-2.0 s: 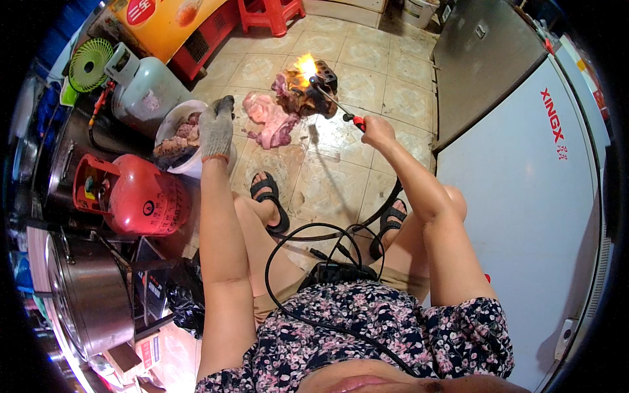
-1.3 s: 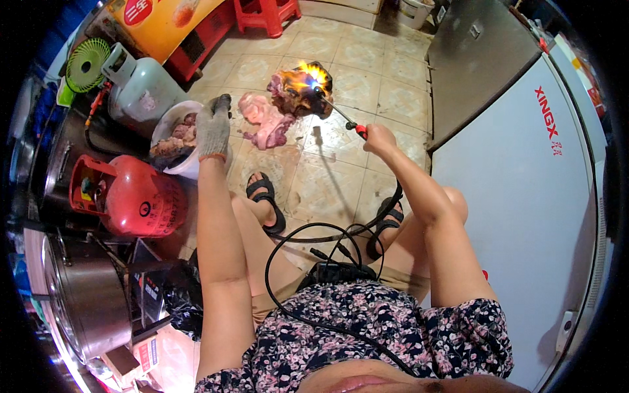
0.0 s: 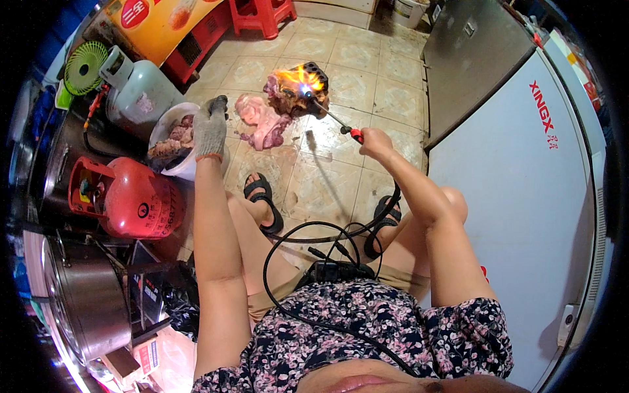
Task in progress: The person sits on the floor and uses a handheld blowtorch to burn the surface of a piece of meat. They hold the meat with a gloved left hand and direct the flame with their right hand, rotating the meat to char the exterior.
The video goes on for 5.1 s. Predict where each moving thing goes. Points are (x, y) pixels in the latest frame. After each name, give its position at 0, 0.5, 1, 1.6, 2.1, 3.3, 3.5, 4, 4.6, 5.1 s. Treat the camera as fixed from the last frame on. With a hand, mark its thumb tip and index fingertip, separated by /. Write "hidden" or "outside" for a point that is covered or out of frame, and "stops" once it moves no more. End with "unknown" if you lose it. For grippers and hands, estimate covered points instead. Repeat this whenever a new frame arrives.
gas blowtorch with red handle: (346, 127) (343, 128) (342, 130) (341, 132) (343, 139) (342, 155) (341, 155) stops
right hand: (365, 149)/(365, 140) (363, 150)/(362, 141) (363, 151)/(362, 141) (362, 153)/(361, 144) (360, 160)/(363, 150) (357, 175)/(360, 166) (357, 176)/(360, 166) (358, 173)/(361, 166) stops

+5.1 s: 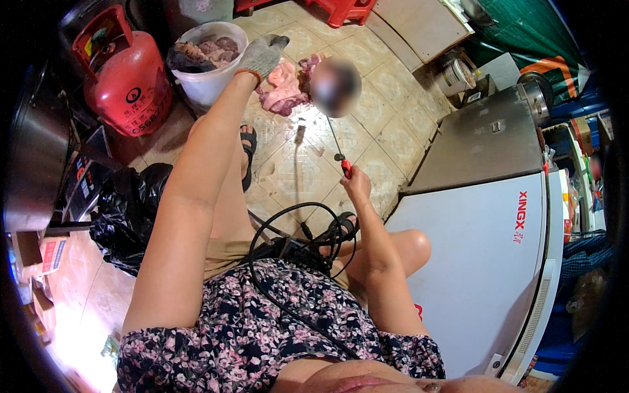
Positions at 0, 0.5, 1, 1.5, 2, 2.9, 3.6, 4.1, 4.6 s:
gas blowtorch with red handle: (340, 154) (340, 150) (343, 144) (348, 145) (351, 152) (354, 149) (365, 146) (353, 130) (352, 116)
charred piece of meat: (326, 84) (326, 84) (326, 84) (326, 84) (326, 84) (320, 83) (336, 77) (334, 74) (333, 80)
left hand: (286, 41)/(279, 41) (285, 42)/(281, 41) (286, 42)/(282, 42) (303, 77)/(300, 81) (296, 111)/(295, 109) (313, 81)/(309, 75) (327, 59)/(324, 55) (315, 86)/(294, 75) (315, 102)/(303, 94)
right hand: (344, 180)/(351, 174) (344, 177)/(351, 170) (347, 171)/(354, 166) (349, 173)/(356, 167) (354, 183)/(361, 178) (357, 178)/(363, 165) (362, 170)/(371, 161) (352, 157)/(359, 150) (351, 143)/(358, 139)

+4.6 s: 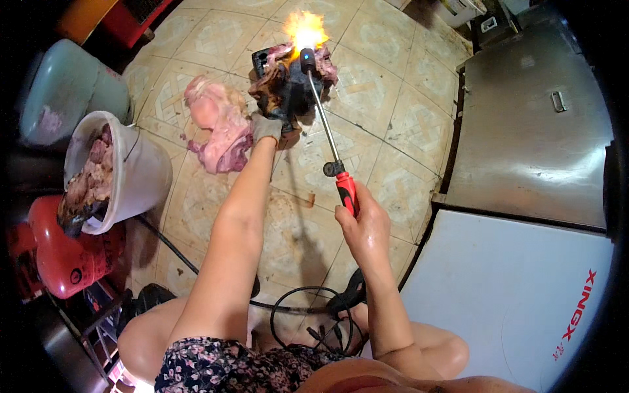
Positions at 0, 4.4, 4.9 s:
charred piece of meat: (291, 86) (277, 118) (277, 118)
left hand: (281, 120)/(262, 114) (406, 347)/(380, 317) (330, 312)/(326, 298)

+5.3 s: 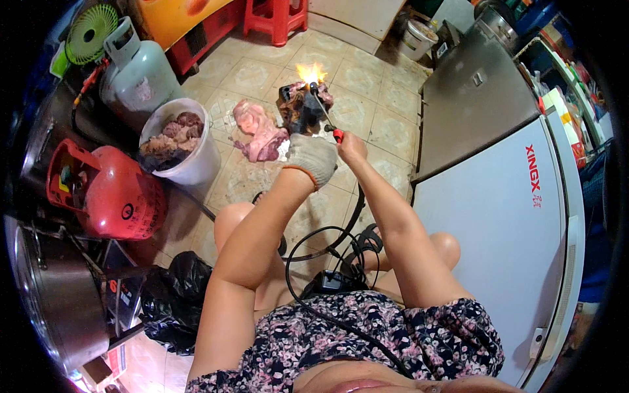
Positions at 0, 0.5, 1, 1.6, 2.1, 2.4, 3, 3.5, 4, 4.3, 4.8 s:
left hand: (329, 167)/(319, 159) (258, 130)/(251, 129) (252, 137)/(243, 134) (219, 148)/(213, 144) (216, 152)/(209, 149) (214, 151)/(209, 148) (218, 150)/(210, 144) (217, 151)/(211, 146) (219, 149)/(212, 146) stops

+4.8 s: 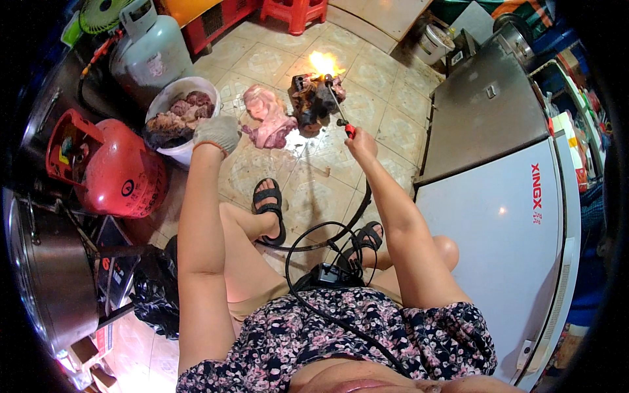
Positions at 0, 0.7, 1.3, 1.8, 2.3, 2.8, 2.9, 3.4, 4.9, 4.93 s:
gas blowtorch with red handle: (343, 119) (344, 117) (344, 138) (351, 142) (358, 135) (359, 127) stops
left hand: (232, 130)/(228, 131) (231, 131)/(228, 131) (242, 134)/(233, 129) (245, 136)/(234, 129) (213, 174)/(205, 155) (185, 226)/(171, 205) (207, 206)/(196, 183) (258, 164)/(254, 144) (242, 151)/(236, 144) (243, 151)/(236, 144)
right hand: (348, 141)/(355, 137) (348, 140)/(355, 135) (352, 162)/(357, 155) (364, 162)/(365, 158) (372, 150)/(370, 150) (374, 140)/(371, 139) stops

